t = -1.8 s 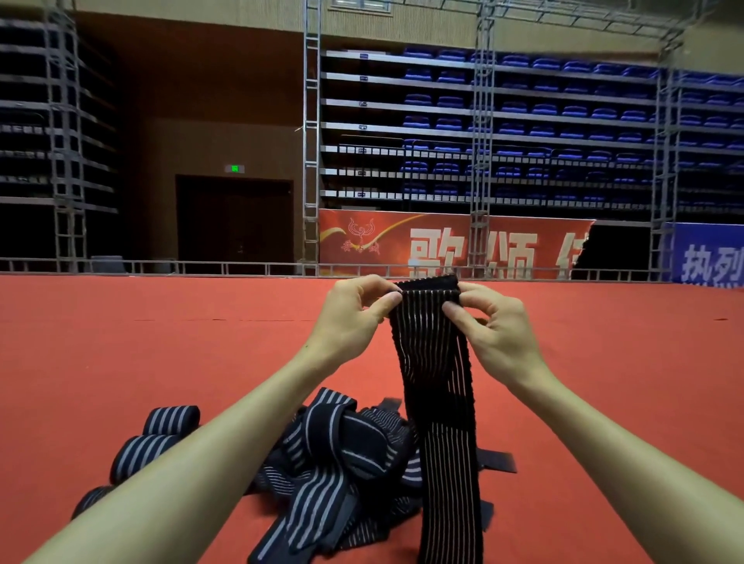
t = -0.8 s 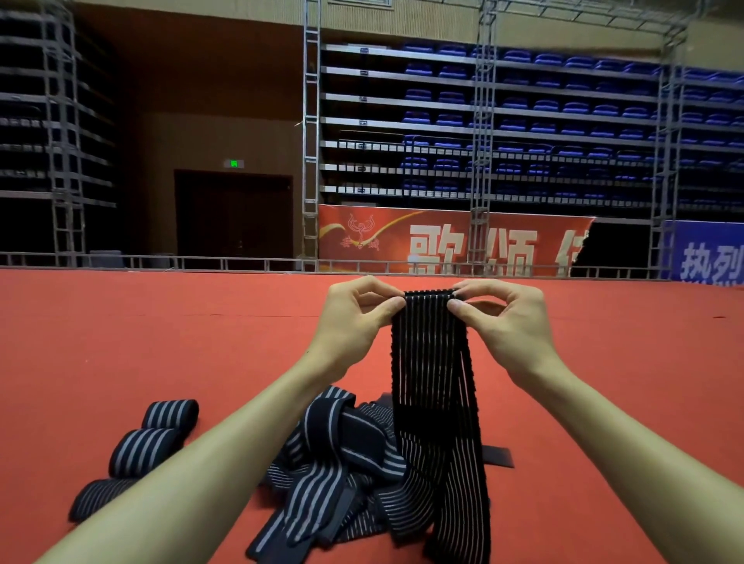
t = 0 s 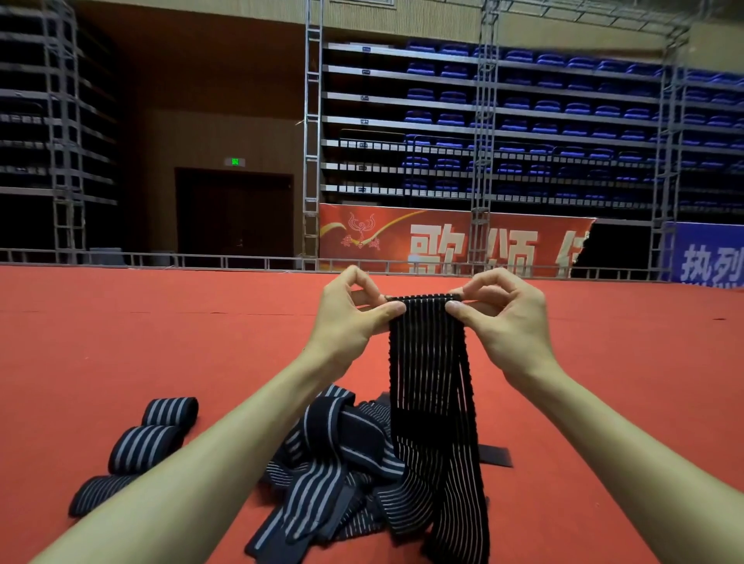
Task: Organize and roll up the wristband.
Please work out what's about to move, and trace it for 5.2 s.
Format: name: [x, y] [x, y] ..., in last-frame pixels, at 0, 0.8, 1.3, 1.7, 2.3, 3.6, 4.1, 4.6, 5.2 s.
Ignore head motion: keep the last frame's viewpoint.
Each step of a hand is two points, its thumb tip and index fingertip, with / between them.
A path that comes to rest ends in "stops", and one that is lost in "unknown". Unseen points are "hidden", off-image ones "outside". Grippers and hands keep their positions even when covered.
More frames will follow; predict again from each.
black wrist wrap with thin stripes: [430, 427] [415, 404] [395, 381] [396, 359] [380, 365] [339, 465] [340, 456] [336, 428] [333, 419]
left hand: [400, 306]/[381, 299] [390, 272]/[394, 261] [391, 290]/[369, 216] [400, 366]/[389, 288] [363, 454]/[370, 373] [335, 556]/[339, 511] [327, 377]/[331, 366] [318, 350]/[321, 348] [321, 344]/[319, 348]
right hand: [446, 308]/[463, 296] [407, 308]/[417, 281] [390, 280]/[396, 247] [398, 253]/[409, 216] [396, 261]/[408, 226] [348, 374]/[352, 348] [345, 389]/[347, 375] [343, 345]/[341, 341] [341, 347]/[340, 344]

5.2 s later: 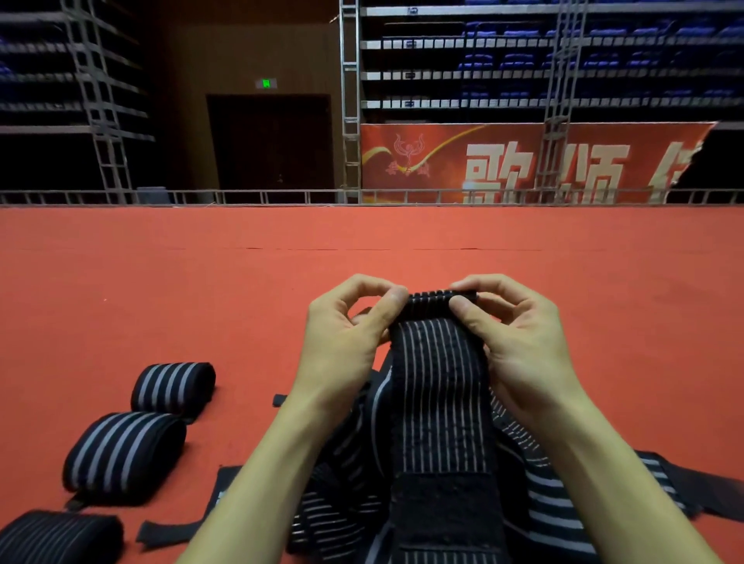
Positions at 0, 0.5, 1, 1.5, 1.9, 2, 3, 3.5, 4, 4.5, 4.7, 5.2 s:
black wrist wrap with thin stripes: [444, 454] [441, 440] [436, 431] [438, 428] [430, 415] [435, 415] [431, 398] [426, 391] [433, 383] [432, 376] [436, 375] [428, 366]
left hand: [406, 292]/[404, 301] [413, 297]/[408, 286] [408, 308]/[409, 284] [417, 315]/[426, 297] [417, 308]/[419, 296] [420, 315]/[425, 301] [414, 310]/[415, 288] [413, 306]/[412, 293] [425, 295]/[422, 281] [415, 300]/[415, 271] [420, 299]/[421, 264] [413, 298]/[409, 274]
right hand: [446, 299]/[451, 293] [447, 308]/[458, 298] [445, 308]/[447, 292] [440, 311]/[448, 294] [445, 297]/[432, 297] [443, 301]/[435, 296] [438, 302]/[438, 290] [439, 295]/[423, 288] [433, 311]/[440, 289] [438, 295]/[437, 269] [437, 292]/[443, 270] [439, 295]/[435, 258]

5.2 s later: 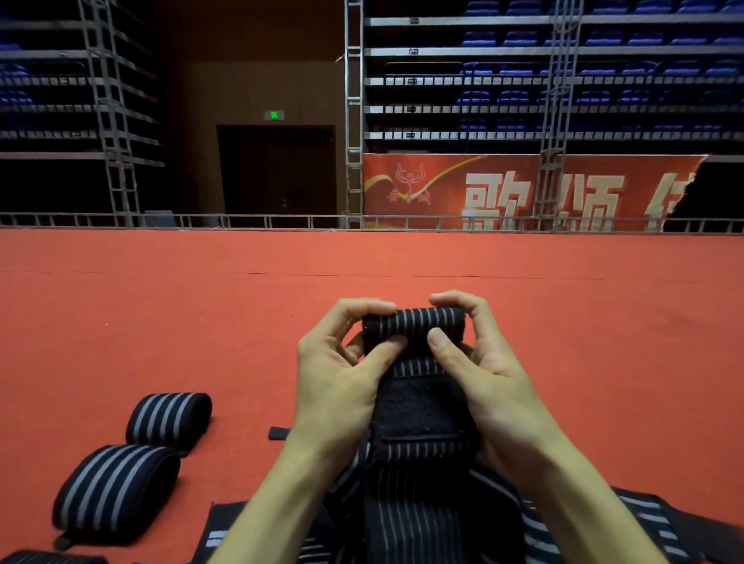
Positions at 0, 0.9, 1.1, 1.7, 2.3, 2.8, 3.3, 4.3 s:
black wrist wrap with thin stripes: [418, 407] [424, 405] [424, 404] [424, 397] [426, 397] [427, 389] stops
left hand: [406, 338]/[401, 315] [416, 333]/[415, 323] [424, 338]/[415, 323] [411, 353]/[410, 331] [417, 334]/[422, 319] [422, 347]/[420, 321] [418, 343]/[418, 314] [433, 350]/[431, 322]
right hand: [429, 337]/[426, 301] [433, 350]/[437, 326] [422, 349]/[437, 319] [423, 323]/[428, 316] [421, 341]/[441, 321] [420, 335]/[436, 319] [423, 347]/[439, 322] [419, 358]/[443, 331]

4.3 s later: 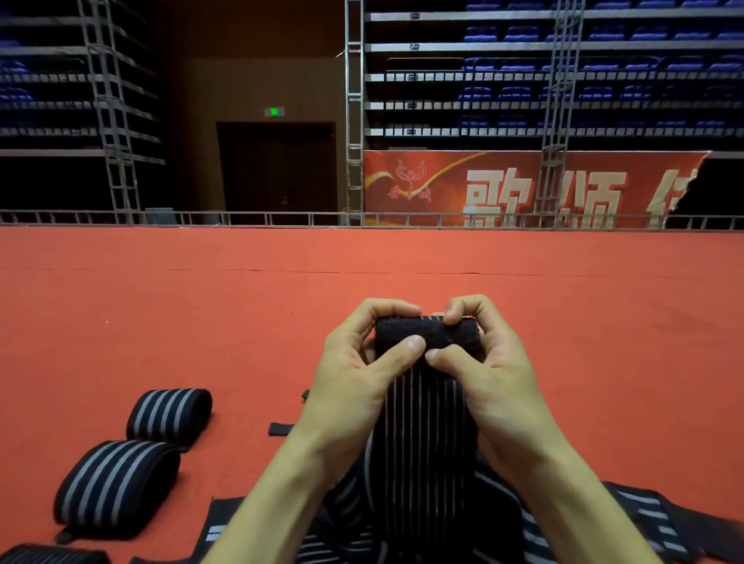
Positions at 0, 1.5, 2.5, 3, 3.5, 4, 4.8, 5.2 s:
black wrist wrap with thin stripes: [425, 384] [430, 373] [425, 365] [429, 361] [433, 354] [438, 353] [419, 357] [418, 368]
left hand: [432, 346]/[430, 318] [430, 352]/[421, 289] [398, 367]/[410, 333] [430, 333]/[411, 318] [431, 348]/[423, 308] [430, 348]/[426, 323] [402, 354]/[407, 340] [402, 371]/[409, 351]
right hand: [418, 354]/[442, 327] [422, 327]/[438, 311] [429, 326]/[432, 308] [419, 335]/[433, 311] [432, 335]/[440, 316] [428, 342]/[442, 322] [431, 343]/[426, 336] [430, 364]/[429, 348]

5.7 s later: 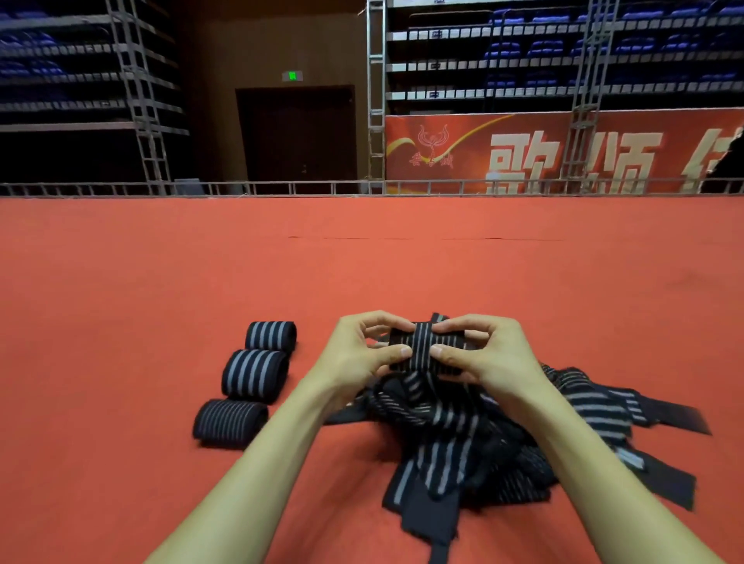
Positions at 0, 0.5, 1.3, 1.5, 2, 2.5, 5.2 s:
black wrist wrap with thin stripes: [425, 349] outside outside outside outside stops
black wrist wrap with wide grey stripes: [511, 413] [511, 413] [511, 413] [511, 413] [497, 386] [492, 392] [535, 404]
left hand: [407, 356]/[413, 337] [204, 470]/[210, 449] [201, 469]/[215, 443] [212, 459]/[222, 434] [444, 385]/[443, 379] [499, 379]/[501, 364] unknown
right hand: [428, 353]/[429, 336] [227, 465]/[233, 447] [207, 471]/[224, 450] [230, 450]/[245, 433] [516, 384]/[522, 382] [517, 398]/[521, 381] [723, 433]/[685, 400]

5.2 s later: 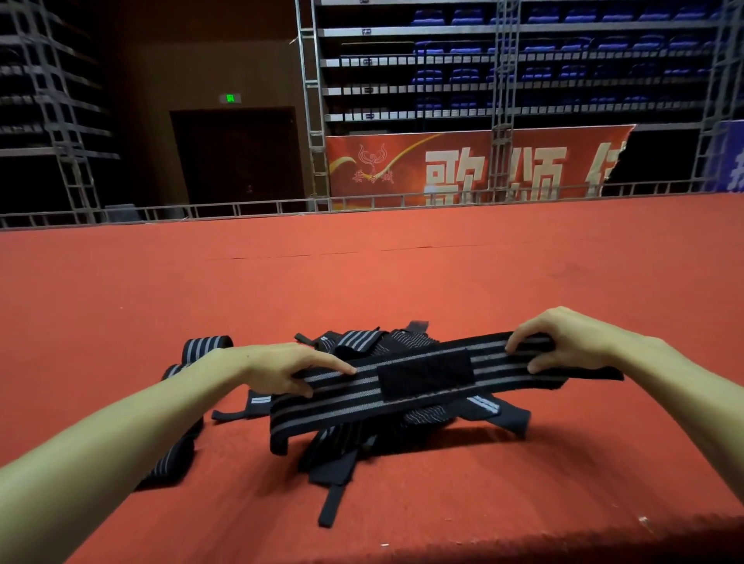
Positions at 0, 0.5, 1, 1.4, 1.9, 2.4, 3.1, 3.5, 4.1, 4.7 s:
black wrist wrap with wide grey stripes: [425, 376] [429, 414] [431, 419] [422, 420] [410, 400] [390, 390] [384, 398] [383, 395] [373, 391] [386, 374]
right hand: [528, 372]/[507, 353] [534, 405]/[511, 385] [504, 412]/[487, 391] [476, 379]/[469, 363] [448, 334]/[445, 305] [435, 321]/[457, 256] [424, 312]/[415, 282] [421, 283]/[395, 280] [413, 292]/[428, 256] [413, 238]/[415, 203]

